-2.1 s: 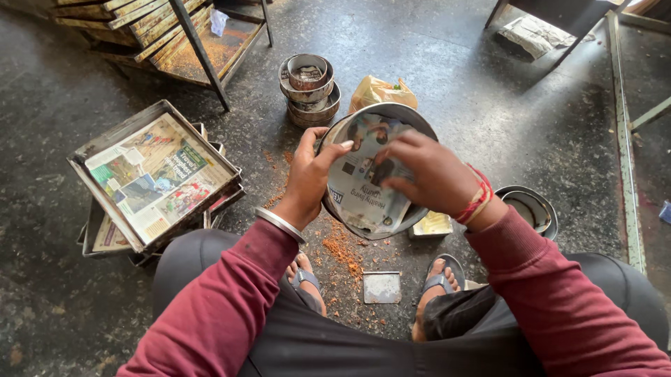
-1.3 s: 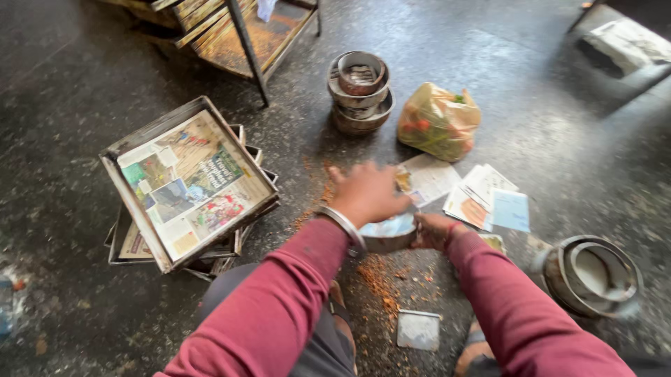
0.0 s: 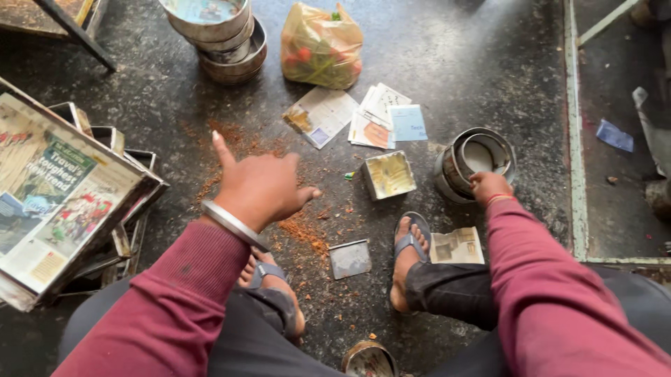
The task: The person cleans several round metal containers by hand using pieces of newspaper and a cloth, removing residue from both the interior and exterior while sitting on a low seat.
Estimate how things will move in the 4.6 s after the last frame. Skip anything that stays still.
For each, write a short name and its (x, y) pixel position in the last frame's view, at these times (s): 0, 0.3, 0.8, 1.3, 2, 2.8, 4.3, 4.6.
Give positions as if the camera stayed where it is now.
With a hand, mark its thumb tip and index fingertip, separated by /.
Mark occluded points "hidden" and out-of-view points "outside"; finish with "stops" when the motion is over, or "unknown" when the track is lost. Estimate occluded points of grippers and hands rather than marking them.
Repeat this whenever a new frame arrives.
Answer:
small round metal pan: (483, 156) (478, 164) (458, 154) (313, 143) (265, 180) (316, 157) (376, 206) (382, 209)
flat metal scraper: (350, 259) (350, 259) (350, 259) (350, 259) (341, 274) (428, 222) (416, 183) (398, 188)
left hand: (316, 190)/(289, 166) (321, 202)/(298, 172) (331, 188)/(306, 162) (281, 120)/(262, 106) (278, 145)/(246, 133) (267, 100)/(280, 81) (356, 152)/(317, 141) (360, 157)/(321, 143)
right hand: (473, 179)/(471, 176) (465, 175)/(469, 161) (455, 143)/(457, 141) (348, 167)/(372, 157) (355, 270)/(345, 244) (428, 201)/(419, 191) (404, 164)/(410, 147) (378, 171)/(380, 149)

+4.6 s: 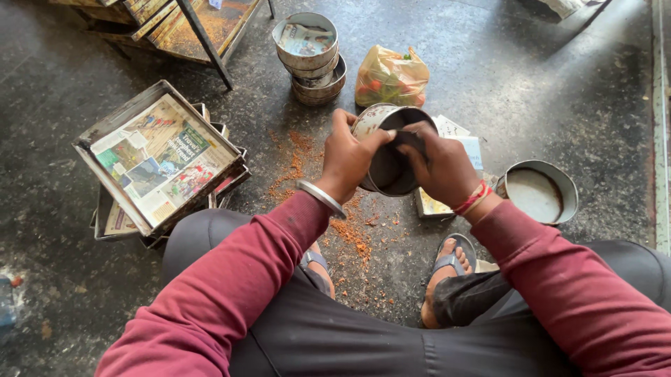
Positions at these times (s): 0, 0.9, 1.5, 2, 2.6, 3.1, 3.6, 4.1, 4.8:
small round metal pan: (392, 150) (395, 163) (400, 153) (397, 157) (406, 151) (398, 166) (374, 160) (373, 121) (376, 189)
flat metal scraper: (407, 139) (401, 162) (411, 149) (396, 163) hidden hidden (405, 153) (463, 118) (428, 158)
left hand: (389, 133)/(360, 124) (381, 148)/(387, 125) (396, 129)/(386, 113) (396, 129)/(386, 115) (385, 118)/(393, 104) (376, 107)/(382, 114) (380, 143)/(379, 89) (374, 143)/(421, 107) (382, 172)/(409, 105)
right hand: (402, 144)/(405, 126) (416, 173)/(404, 168) (387, 159)/(382, 156) (388, 175)/(388, 169) (400, 144)/(411, 129) (380, 184)/(379, 167) (413, 129)/(413, 104) (468, 102)/(470, 102) (427, 143)/(433, 127)

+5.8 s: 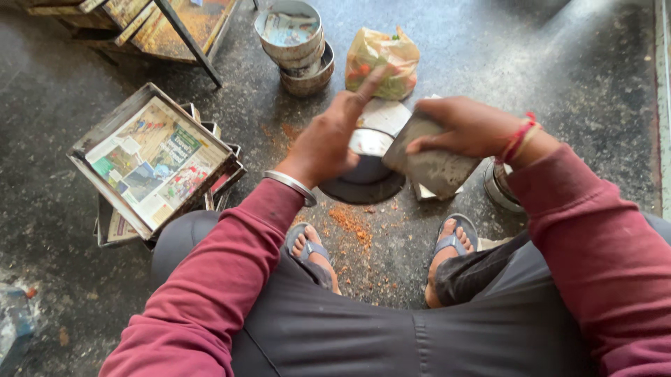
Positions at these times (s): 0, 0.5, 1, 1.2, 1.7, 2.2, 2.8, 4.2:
small round metal pan: (363, 165) (353, 91) (327, 121) (338, 131) (333, 129) (337, 121) (358, 134) (363, 126)
flat metal scraper: (432, 155) (457, 79) (406, 240) (399, 254) stops
left hand: (356, 148)/(376, 87) (333, 89)/(330, 70) (302, 103)/(286, 83) (320, 120)/(305, 93) (317, 118)/(303, 93) (329, 94)/(315, 100) (346, 112)/(336, 115) (351, 110)/(333, 109)
right hand: (413, 147)/(423, 122) (440, 57)/(461, 53) (402, 215)/(404, 213) (412, 214)/(415, 208) (429, 204)/(427, 196) (419, 47)/(390, 81) (375, 171)/(353, 164) (374, 155)/(351, 144)

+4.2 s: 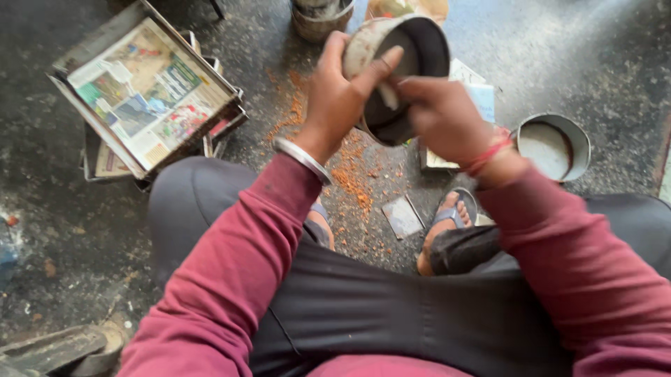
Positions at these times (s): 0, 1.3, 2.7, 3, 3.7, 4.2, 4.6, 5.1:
small round metal pan: (398, 78) (402, 81) (366, 98) (412, 58) (362, 113) (353, 131) (341, 89) (334, 93)
left hand: (389, 56)/(365, 53) (396, 77)/(363, 58) (365, 70)/(344, 40) (394, 74)/(357, 23) (361, 89)/outside (353, 120)/(376, 33) (337, 71)/outside (332, 80)/(326, 1)
right hand: (404, 112)/(379, 97) (354, 161)/(349, 128) (355, 171)/(348, 148) (372, 128)/(370, 109) (350, 166)/(333, 146) (355, 193)/(363, 179) (460, 148)/(468, 141) (456, 130)/(453, 120)

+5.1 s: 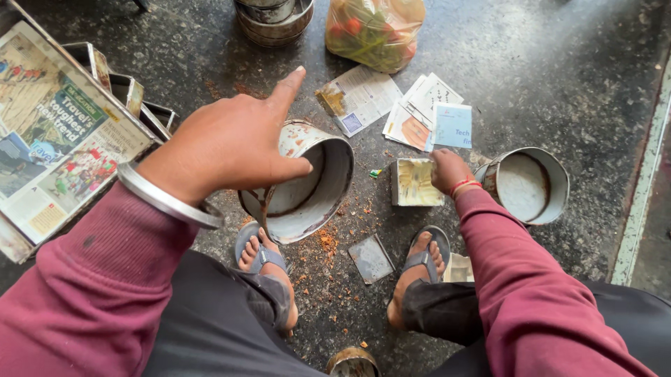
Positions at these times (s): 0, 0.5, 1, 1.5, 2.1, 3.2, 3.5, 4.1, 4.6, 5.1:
small round metal pan: (300, 182) (295, 170) (284, 161) (299, 196) (329, 238) (328, 165) (334, 188) (376, 258) (408, 263) (406, 297)
light blue paper piece: (452, 126) (452, 126) (452, 126) (452, 126) (452, 126) (462, 113) (515, 51) (431, 239) (413, 236) (403, 329)
printed newspaper piece: (358, 98) (358, 98) (361, 97) (367, 102) (405, 83) (370, 170) stops
left hand: (297, 168)/(288, 65) (296, 166)/(282, 63) (289, 174)/(273, 70) (307, 165)/(284, 78) (322, 162)/(292, 63) (307, 171)/(293, 81) (308, 172)/(292, 76) (358, 170)/(323, 137) (376, 165)/(335, 125) (382, 174)/(343, 129)
right hand: (434, 168)/(431, 157) (433, 154)/(425, 148) (354, 134)/(353, 131) (402, 111)/(406, 108) (419, 117)/(415, 112) (452, 131)/(460, 129) (505, 54)/(517, 53) (436, 205)/(420, 185) (391, 220)/(375, 207) (388, 247)/(370, 228)

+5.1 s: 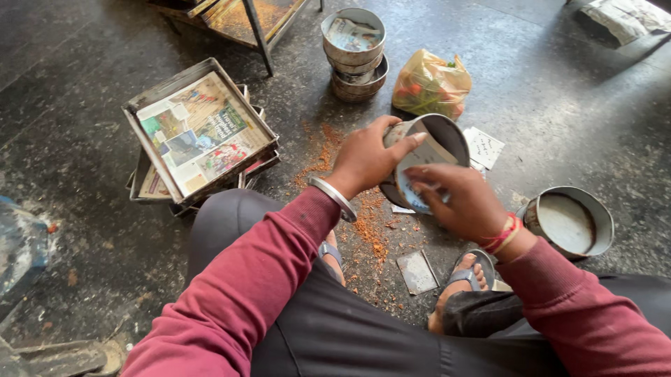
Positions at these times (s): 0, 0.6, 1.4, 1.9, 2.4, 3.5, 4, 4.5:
small round metal pan: (427, 162) (389, 186) (349, 21) stops
large round metal pan: (570, 222) (570, 222) (570, 222) (552, 217) (452, 73) (426, 95) (401, 106) (437, 132)
light blue paper piece: (424, 173) (390, 187) (349, 22) stops
left hand: (420, 137)/(397, 119) (397, 136)/(369, 81) (374, 183)/(374, 154) (383, 192)/(386, 160) (408, 86)/(383, 64) (375, 83)/(381, 90) (387, 85)/(372, 85) (404, 117)/(394, 112)
right hand: (420, 182)/(410, 169) (419, 183)/(416, 184) (387, 60)/(386, 77) (518, 228)/(527, 226) (433, 134)/(439, 122) (448, 234)/(448, 228) (523, 105)/(504, 101) (433, 176)/(410, 143)

